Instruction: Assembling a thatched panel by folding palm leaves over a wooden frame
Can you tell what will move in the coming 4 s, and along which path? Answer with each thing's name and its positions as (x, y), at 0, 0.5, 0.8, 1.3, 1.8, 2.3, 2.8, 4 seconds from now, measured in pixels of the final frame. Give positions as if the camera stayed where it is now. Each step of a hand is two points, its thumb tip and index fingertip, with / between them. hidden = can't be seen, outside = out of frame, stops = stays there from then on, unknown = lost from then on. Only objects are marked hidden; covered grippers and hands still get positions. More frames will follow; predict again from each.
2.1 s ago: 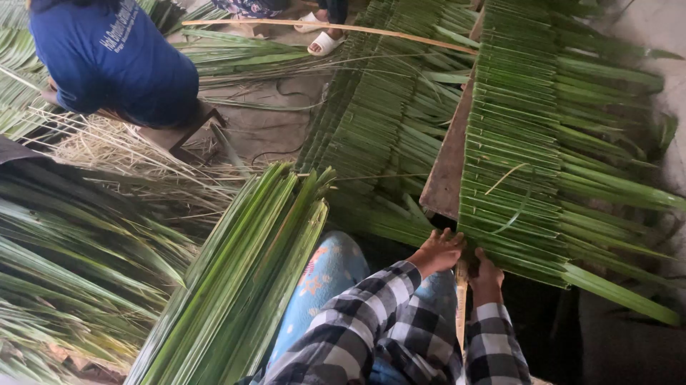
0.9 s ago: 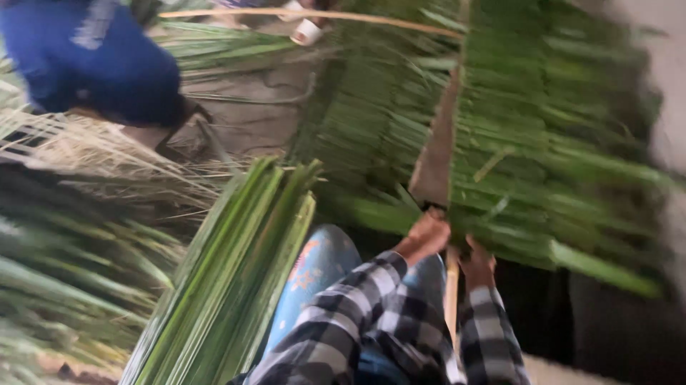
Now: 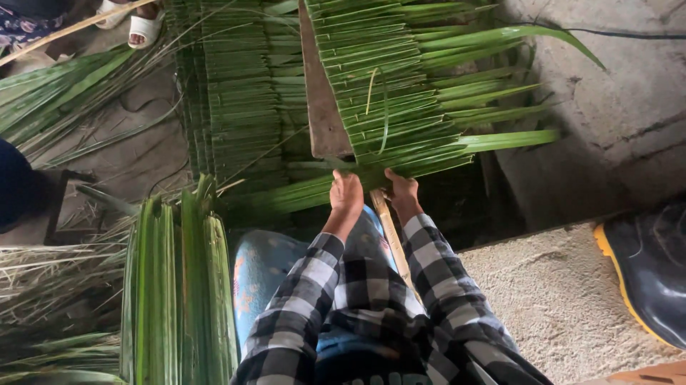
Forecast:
small bunch of green palm leaves: (370, 176) (373, 177) (377, 179) (379, 187) (423, 173) (433, 176) (439, 187) (443, 174)
left hand: (348, 182)/(349, 183) (352, 185)/(353, 184) (368, 179)/(363, 185) (371, 194)/(368, 187) (379, 163)/(370, 170) (388, 178)/(387, 174) (378, 166)/(384, 176) (375, 170)/(382, 178)
right hand: (386, 168)/(393, 174) (388, 166)/(395, 172) (388, 172)/(395, 175) (384, 179)/(390, 184) (405, 158)/(396, 173) (421, 184)/(434, 170) (436, 174)/(448, 185) (435, 168)/(443, 172)

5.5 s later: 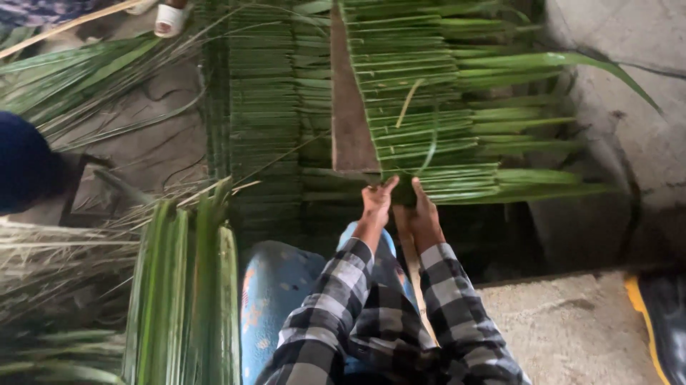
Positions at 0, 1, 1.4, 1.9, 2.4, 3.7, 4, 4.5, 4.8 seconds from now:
thatched palm panel on a bamboo slat: (420, 70) (402, 67) (406, 82) (408, 77) (401, 70) (402, 76) (401, 75) (394, 78) (396, 78)
small bunch of green palm leaves: (445, 186) (446, 204) (434, 199) (431, 198) (429, 185) (431, 188) (434, 184) (438, 185) (442, 184)
thin stitching strip: (408, 102) (405, 119) (392, 121) (397, 113) (381, 169) (401, 157) (389, 137) (405, 155) (408, 153)
left hand: (394, 179)/(390, 186) (401, 155)/(406, 154) (380, 137)/(377, 139) (387, 139)/(385, 137) (381, 169)/(379, 171) (391, 170)/(390, 173) (383, 164)/(383, 165) (398, 204)/(398, 212) (362, 195)/(371, 186)
right hand: (410, 213)/(418, 178) (417, 205)/(414, 197) (393, 208)/(406, 197) (400, 187)/(409, 204) (405, 179)/(396, 182) (395, 185)/(401, 173) (394, 182)/(397, 163) (411, 210)/(411, 173) (413, 201)/(420, 173)

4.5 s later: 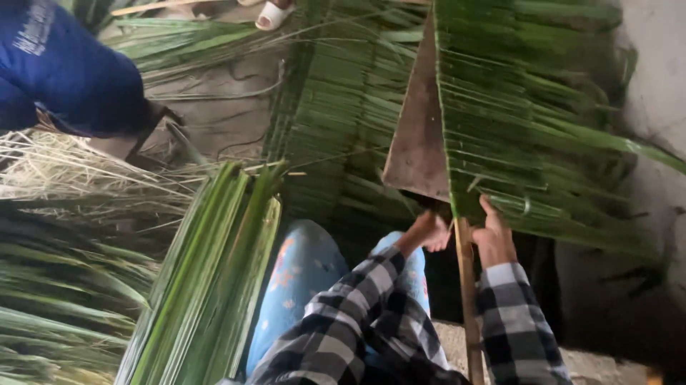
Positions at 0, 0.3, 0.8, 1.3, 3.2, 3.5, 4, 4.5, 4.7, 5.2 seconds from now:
thatched palm panel on a bamboo slat: (502, 107) (503, 108) (493, 111) (495, 111) (491, 114) (489, 103) (510, 118) (498, 116) stops
small bunch of green palm leaves: (506, 217) (511, 217) (502, 216) (499, 217) (486, 226) (486, 223) (489, 225) stops
thin stitching strip: (475, 183) (484, 180) (476, 181) (471, 178) (458, 207) (451, 232) (482, 205) (474, 176) (464, 186) (476, 203)
left hand: (452, 227)/(449, 235) (428, 207)/(438, 201) (453, 218)/(453, 222) (447, 215)/(448, 217) (464, 232)/(462, 230) (477, 304)/(473, 300) (515, 235)/(512, 243) (473, 169)/(468, 168) (459, 170)/(454, 171) (457, 223)/(475, 206)
right hand: (473, 233)/(480, 199) (477, 225)/(489, 202) (471, 205)/(482, 213) (460, 203)/(468, 196) (466, 224)/(459, 212) (452, 210)/(457, 205) (465, 225)/(469, 219) (462, 201)/(452, 213) (448, 229)/(456, 210) (438, 239)/(460, 211)

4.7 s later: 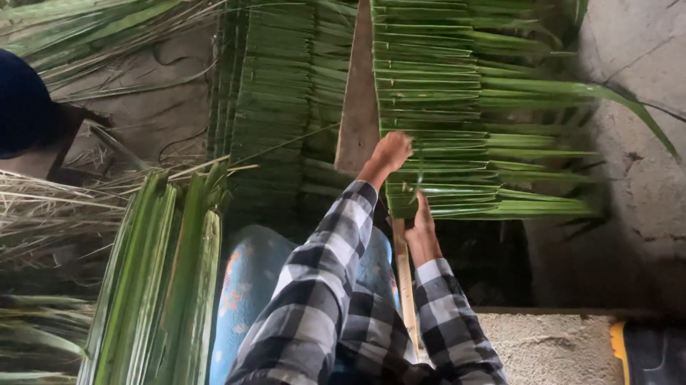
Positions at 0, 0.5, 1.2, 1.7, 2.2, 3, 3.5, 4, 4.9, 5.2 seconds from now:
thatched palm panel on a bamboo slat: (442, 86) (440, 84) (441, 85) (444, 90) (451, 87) (432, 76) (413, 75) stops
small bunch of green palm leaves: (446, 209) (445, 207) (449, 207) (449, 213) (458, 214) (444, 201) (410, 238) stops
thin stitching strip: (418, 166) (417, 198) (409, 242) (407, 253) (394, 153) stops
left hand: (411, 148)/(407, 149) (405, 214)/(421, 195) (418, 252)/(421, 260) (420, 257)/(424, 276) (326, 269)/(344, 263) (296, 260)/(328, 267) (310, 263)/(336, 268) (310, 245)/(336, 246) (307, 266)/(326, 256) (174, 276)/(185, 271)
right hand: (404, 215)/(410, 194) (394, 227)/(413, 196) (416, 189)/(401, 194) (416, 195)/(401, 202) (426, 250)/(411, 260) (403, 253)/(414, 260) outside unknown

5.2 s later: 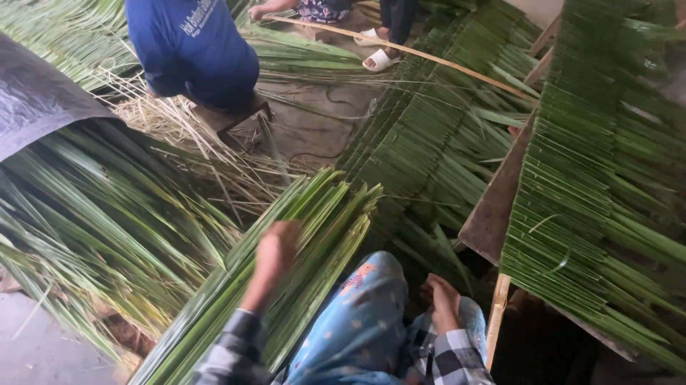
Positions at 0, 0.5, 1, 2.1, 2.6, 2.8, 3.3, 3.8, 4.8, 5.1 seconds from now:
small bunch of green palm leaves: hidden hidden hidden (239, 246) (336, 282) (338, 291) (336, 284) (324, 266) stops
left hand: (292, 229)/(297, 230) (252, 242)/(240, 237) (261, 247)/(260, 242) (242, 233)/(245, 230) (330, 300)/(326, 291) (271, 259)/(257, 242) (255, 258)/(248, 253) (328, 286)/(319, 281) (315, 261)/(310, 261) (316, 264)/(312, 263)
right hand: (432, 279)/(429, 275) (425, 267)/(429, 265) (425, 263)/(429, 262) (440, 257)/(446, 248) (360, 261)/(363, 255) (360, 270)/(358, 253) (355, 266)/(352, 254) (347, 260)/(344, 240) (347, 256)/(354, 272) (350, 254)/(346, 252)

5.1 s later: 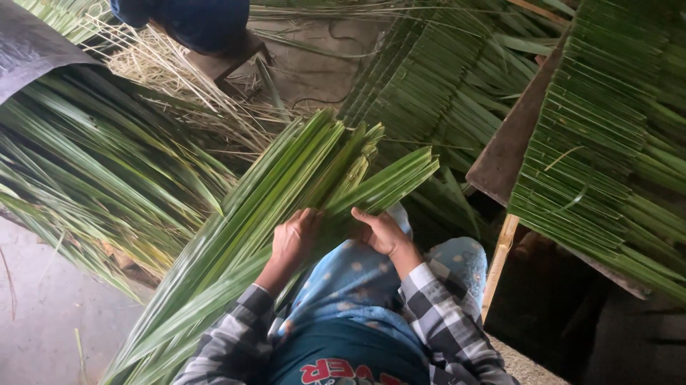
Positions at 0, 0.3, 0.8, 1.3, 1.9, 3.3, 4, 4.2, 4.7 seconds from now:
small bunch of green palm leaves: (325, 225) (328, 224) (324, 218) (509, 205) (481, 225) (463, 230) (468, 250) (473, 252) (510, 266)
left hand: (320, 218)/(315, 218) (322, 220)/(319, 219) (367, 199)/(363, 181) (468, 241)/(477, 220) (466, 233)/(472, 218) (458, 228)/(451, 226) (475, 239)/(459, 242) (475, 240)/(463, 234) (483, 241)/(480, 240)
right hand: (355, 209)/(351, 208) (354, 198)/(354, 208) (414, 206)/(415, 204) (581, 267)/(587, 273) (529, 221)/(519, 245) (512, 236)/(504, 245) (455, 261)/(473, 249) (464, 263)/(471, 256) (508, 259)/(476, 257)

